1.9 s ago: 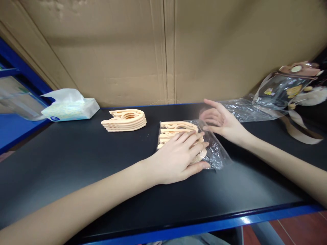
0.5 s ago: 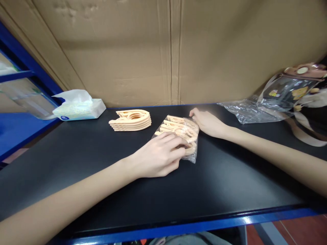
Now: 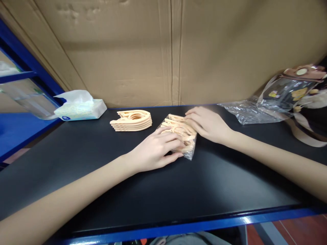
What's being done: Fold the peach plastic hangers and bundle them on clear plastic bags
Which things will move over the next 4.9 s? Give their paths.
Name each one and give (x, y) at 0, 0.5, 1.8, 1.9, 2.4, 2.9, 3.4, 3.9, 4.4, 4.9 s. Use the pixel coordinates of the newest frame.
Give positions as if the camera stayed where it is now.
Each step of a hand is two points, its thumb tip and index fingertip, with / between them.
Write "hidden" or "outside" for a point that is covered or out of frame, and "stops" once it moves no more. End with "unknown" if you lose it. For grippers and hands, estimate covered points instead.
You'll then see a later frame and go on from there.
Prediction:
clear bag filled with peach hangers: (179, 133) (178, 133) (181, 123) (181, 118) (181, 111) (181, 113) stops
clear plastic bag: (249, 112) (249, 112) (249, 112) (249, 112) (248, 116) (217, 163) (199, 156) (197, 158) stops
left hand: (182, 154)/(187, 149) (179, 152)/(184, 151) (184, 139)/(189, 130) (186, 131)/(190, 124) (186, 123)/(190, 113) (182, 154)/(185, 146) (165, 149)/(167, 134) (170, 169)/(166, 129) (166, 162)/(169, 139) (170, 191)/(168, 138)
right hand: (190, 121)/(184, 122) (188, 126)/(182, 124) (196, 118)/(192, 107) (205, 114)/(204, 104) (229, 115)/(232, 120) (201, 148)/(196, 156) (212, 139)/(213, 134) (207, 143)/(217, 144) stops

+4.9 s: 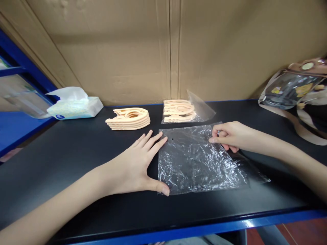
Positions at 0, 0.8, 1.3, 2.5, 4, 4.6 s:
clear plastic bag: (198, 160) (197, 160) (195, 160) (194, 163) (196, 159) (188, 162)
left hand: (168, 193)/(167, 137) (164, 193)/(164, 139) (161, 172)/(162, 139) (159, 180)/(162, 136) (156, 169)/(164, 136) (150, 162)/(154, 133)
right hand: (207, 142)/(219, 144) (208, 143)/(220, 145) (208, 144)/(221, 146) (203, 175)/(182, 149) unknown

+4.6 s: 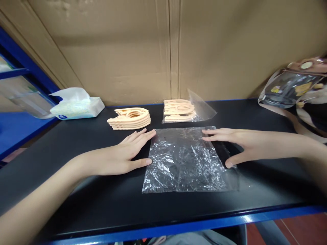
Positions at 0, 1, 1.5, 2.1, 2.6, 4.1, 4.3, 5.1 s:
clear plastic bag: (188, 159) (188, 160) (188, 160) (188, 160) (188, 160) (190, 160) (194, 162) (198, 163)
folded peach plastic hanger: (131, 112) (130, 111) (145, 112) (192, 144) (191, 141) (233, 135) (219, 136) (199, 142)
left hand: (151, 160)/(155, 132) (127, 121)/(131, 99) (148, 125)/(147, 96) (182, 165)/(186, 127) (173, 152)/(184, 129) (157, 151)/(160, 133) (161, 154)/(163, 132) (165, 155)/(158, 131)
right hand: (226, 167)/(201, 138) (217, 142)/(205, 131) (212, 130)/(201, 118) (203, 142)/(204, 148) (202, 141)/(204, 147) (234, 143)/(219, 116) (222, 149)/(208, 122) (216, 149)/(203, 122)

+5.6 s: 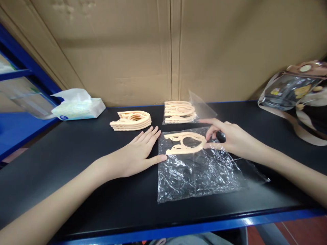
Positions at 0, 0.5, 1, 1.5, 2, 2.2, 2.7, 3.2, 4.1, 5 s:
folded peach plastic hanger: (186, 143) (182, 142) (181, 142) (180, 142) stops
folded peach plastic hanger: (132, 116) (132, 116) (132, 116) (132, 116) (132, 116) (132, 116) (133, 116) (141, 117) (219, 134) (218, 162)
right hand: (203, 145)/(197, 122) (205, 147)/(197, 123) (210, 139)/(201, 121) (214, 135)/(205, 125) (214, 134)/(205, 124) (214, 134)/(205, 124) (212, 136)/(204, 124) (214, 131)/(209, 120) (220, 148)/(209, 116) (230, 175)/(205, 142)

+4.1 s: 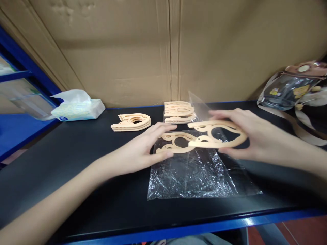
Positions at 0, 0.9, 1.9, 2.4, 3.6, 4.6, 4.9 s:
folded peach plastic hanger: (218, 134) (217, 163) (185, 171) (182, 171) (177, 168) (178, 178) (178, 178)
folded peach plastic hanger: (132, 119) (132, 119) (132, 119) (132, 119) (132, 119) (133, 118) (154, 120)
left hand: (175, 156)/(180, 128) (159, 173)/(172, 144) (157, 187)/(174, 146) (157, 188)/(173, 147) (154, 184)/(166, 135) (129, 126)/(128, 108) (153, 134)/(148, 105)
right hand: (219, 148)/(208, 117) (229, 175)/(204, 142) (212, 174)/(193, 141) (207, 174)/(192, 141) (217, 162)/(201, 133) (215, 149)/(204, 127) (212, 143)/(205, 121)

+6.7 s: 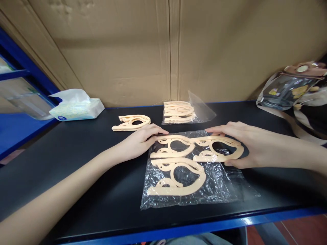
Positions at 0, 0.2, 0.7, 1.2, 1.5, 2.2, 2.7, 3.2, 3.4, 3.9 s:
folded peach plastic hanger: (218, 149) (202, 148) (186, 146) (177, 147) stops
left hand: (159, 136)/(167, 135) (155, 138)/(166, 137) (158, 138)/(164, 137) (156, 139)/(162, 136) (157, 139)/(162, 136) (154, 137)/(157, 139) (150, 132)/(158, 134) (162, 155)/(164, 135) stops
right hand: (224, 160)/(206, 131) (211, 161)/(197, 133) (203, 156)/(195, 129) (195, 153)/(188, 132) (193, 152)/(187, 132) (195, 149)/(188, 127) (194, 150)/(189, 129) stops

